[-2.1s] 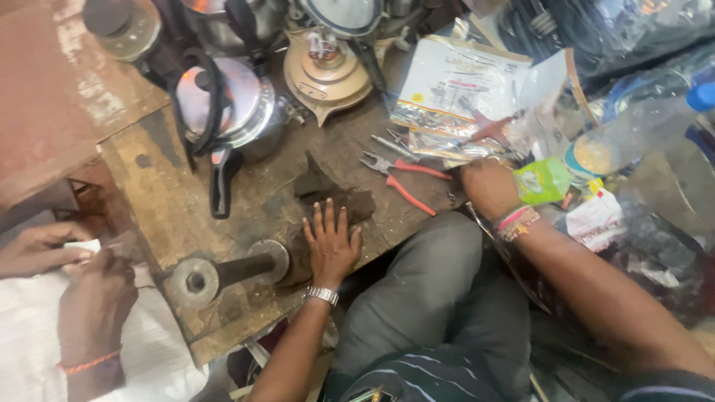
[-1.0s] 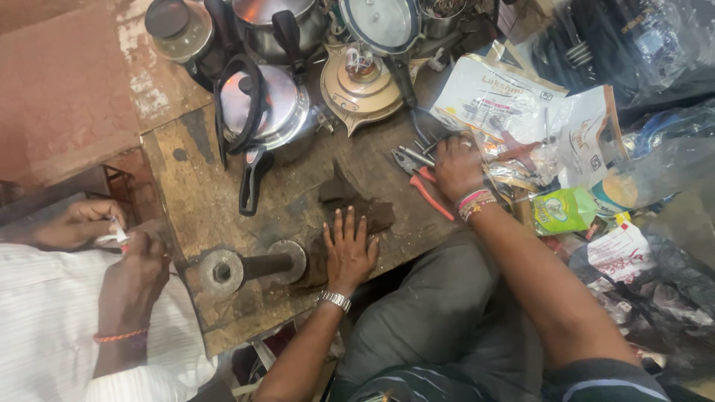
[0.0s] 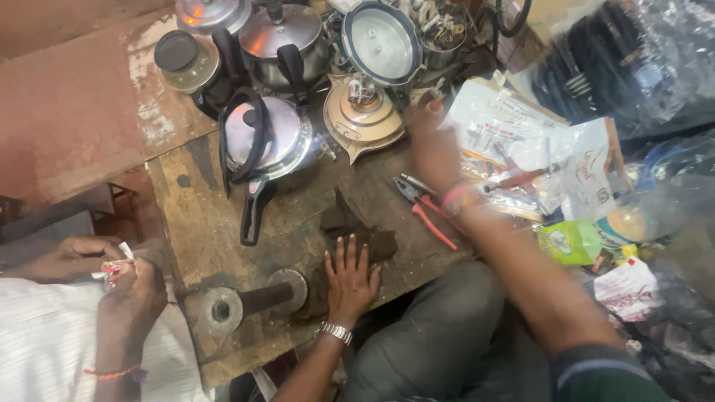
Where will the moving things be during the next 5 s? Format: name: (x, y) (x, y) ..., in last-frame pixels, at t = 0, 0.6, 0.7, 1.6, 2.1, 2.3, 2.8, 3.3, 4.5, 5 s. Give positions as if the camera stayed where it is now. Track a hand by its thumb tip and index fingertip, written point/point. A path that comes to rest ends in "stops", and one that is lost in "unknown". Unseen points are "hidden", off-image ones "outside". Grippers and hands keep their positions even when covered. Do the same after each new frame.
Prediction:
gold ceiling fan motor: (363, 112) (363, 112) (363, 112) (363, 112) (363, 112) (363, 112) (363, 112) (363, 112) (374, 132) (376, 154)
red-handled pliers: (422, 208) (443, 187) (457, 198) stops
small oil bottle with red cap: (433, 108) (446, 121) stops
pressure cooker lid with black handle: (381, 44) (381, 44) (381, 44) (396, 44) (397, 2) (382, 3) (351, 4) (363, 37) stops
left hand: (378, 269)/(363, 245) (380, 271)/(366, 247) (378, 270)/(366, 248) (427, 105)/(425, 113) (400, 52)/(399, 66) (376, 13)/(376, 30) (416, 40)/(401, 25) (357, 153)/(359, 155) (354, 168)/(353, 167) (378, 194)/(373, 194)
right hand: (411, 153)/(419, 139) (429, 201)/(428, 179) (437, 206)/(432, 180) (407, 230)/(408, 224) (405, 229)/(407, 225) (406, 229)/(408, 226) (407, 231)/(407, 225) (405, 232)/(404, 226) (410, 232)/(406, 224) (421, 221)/(420, 213)

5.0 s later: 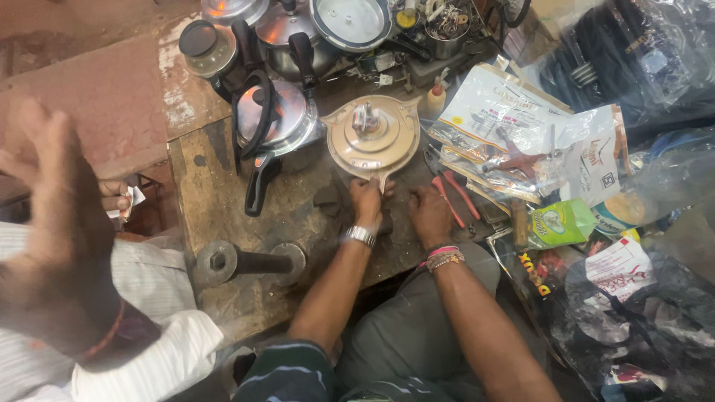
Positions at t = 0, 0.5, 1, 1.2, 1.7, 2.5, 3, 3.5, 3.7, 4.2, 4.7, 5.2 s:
gold ceiling fan motor: (372, 134) (388, 195) (388, 197) (389, 196) (385, 188) (383, 187) (381, 184) (388, 210) (386, 214) (385, 210) stops
small oil bottle with red cap: (436, 98) (436, 98) (436, 98) (436, 98) (405, 75) (433, 71) (444, 86) stops
left hand: (375, 174)/(371, 175) (403, 243)/(397, 243) (366, 227)/(349, 217) (348, 208)/(341, 201) (344, 211)/(333, 204) (344, 209)/(332, 202) (339, 191)/(330, 187) (363, 174)/(359, 172) (374, 172)/(367, 162) (344, 179)/(346, 161) (329, 180)/(324, 159) (327, 178)/(320, 164)
right hand: (412, 198)/(412, 190) (430, 191)/(441, 176) (429, 195)/(437, 182) (431, 200)/(437, 192) (415, 89)/(419, 75) (432, 82)/(451, 46) (419, 199)/(422, 185) (422, 210)/(425, 195) (421, 214)/(420, 203) (426, 214)/(429, 209) (453, 223)/(454, 214) (515, 187)/(514, 164)

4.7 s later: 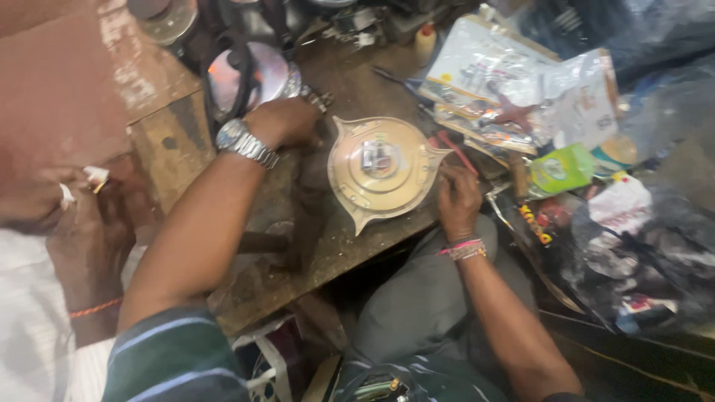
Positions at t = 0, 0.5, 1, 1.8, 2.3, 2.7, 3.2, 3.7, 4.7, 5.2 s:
green-handled screwdriver: hidden hidden hidden hidden (444, 150) (427, 163) (423, 164) (431, 161) (423, 165) (436, 145)
left hand: (317, 148)/(309, 129) (314, 146)/(306, 134) (332, 162)/(325, 141) (363, 173)/(354, 159) (366, 166)/(353, 154) (363, 159)/(360, 149) (360, 152)/(353, 153) (357, 167)/(366, 133) (360, 165)/(360, 145) (359, 166)/(361, 144)
right hand: (444, 180)/(444, 171) (500, 138)/(497, 117) (442, 149)/(455, 146) (438, 132)/(460, 120) (458, 160)/(453, 154) (438, 164)/(436, 162) (436, 165)/(433, 163) (442, 164)/(439, 164) (429, 173)/(437, 173) (427, 153)/(430, 137)

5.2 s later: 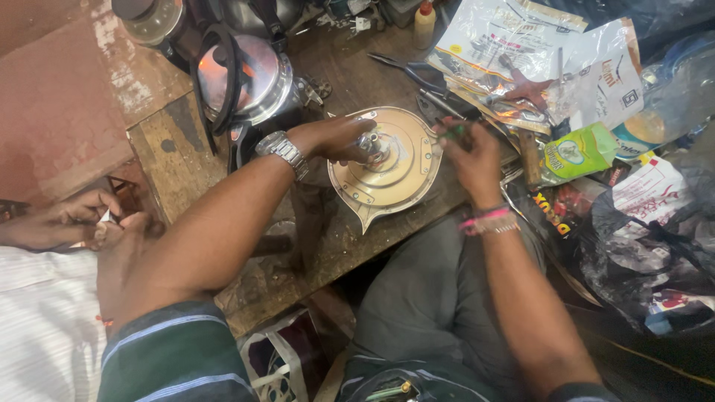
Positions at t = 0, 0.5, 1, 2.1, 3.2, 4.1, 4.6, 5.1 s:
green-handled screwdriver: (451, 133) (431, 132) (447, 144) (416, 166) stops
right hand: (442, 143)/(445, 124) (424, 132)/(425, 121) (444, 158)/(449, 136) (420, 170)/(418, 166) (420, 169)/(417, 164) (421, 164)/(424, 148) (416, 165)/(422, 149) (417, 167)/(419, 157)

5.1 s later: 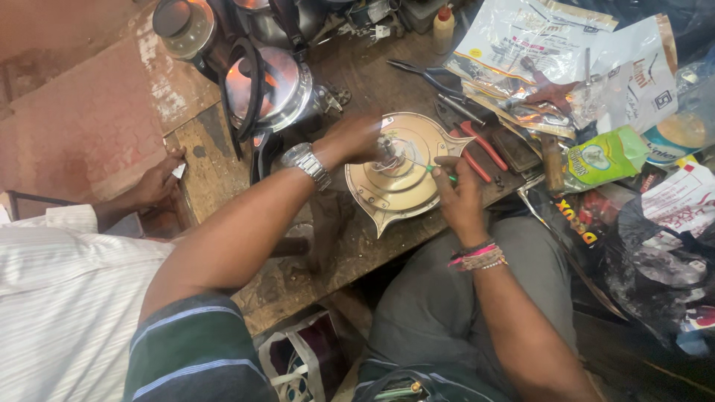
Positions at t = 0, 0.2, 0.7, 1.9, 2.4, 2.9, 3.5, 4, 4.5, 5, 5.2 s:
green-handled screwdriver: (433, 170) (434, 170) (433, 169) (435, 168) (437, 170) (438, 167) (412, 173) (418, 163) (417, 162) (415, 157) (412, 153)
left hand: (383, 158)/(381, 135) (384, 150)/(378, 143) (392, 160)/(384, 154) (386, 151)/(376, 147) (388, 154)/(376, 149) (386, 155)/(375, 150) (390, 156)/(379, 150) (388, 157)/(374, 154) (383, 156)/(373, 152) (380, 154)/(373, 149) (381, 153)/(380, 147)
right hand: (436, 171)/(439, 161) (436, 171)/(437, 165) (435, 171)/(437, 165) (438, 168)/(436, 165) (436, 168)/(435, 167) (439, 173)/(447, 161) (407, 181)/(408, 172) (410, 158)/(413, 155) (406, 158)/(410, 155) (406, 155)/(416, 149) (410, 156)/(416, 148)

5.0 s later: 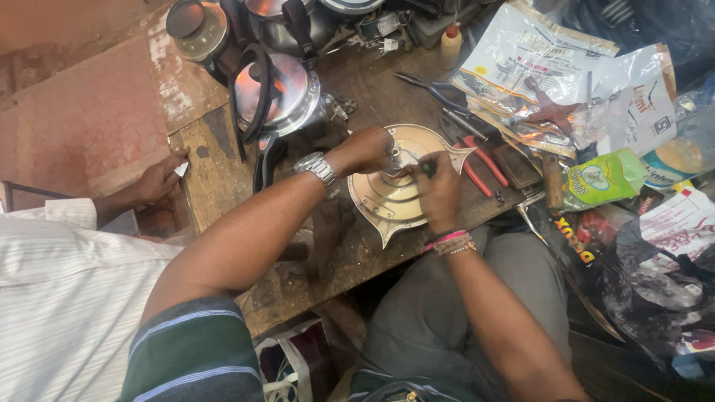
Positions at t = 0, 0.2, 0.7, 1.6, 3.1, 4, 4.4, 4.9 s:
green-handled screwdriver: (420, 169) (417, 164) (417, 164) (435, 177) stops
left hand: (385, 164)/(379, 159) (386, 163)/(386, 157) (389, 167)/(386, 163) (393, 161)/(387, 156) (398, 166)/(389, 161) (401, 163)/(386, 161) stops
right hand: (411, 167)/(421, 161) (415, 167)/(422, 160) (411, 165)/(417, 163) (436, 182)/(434, 170) stops

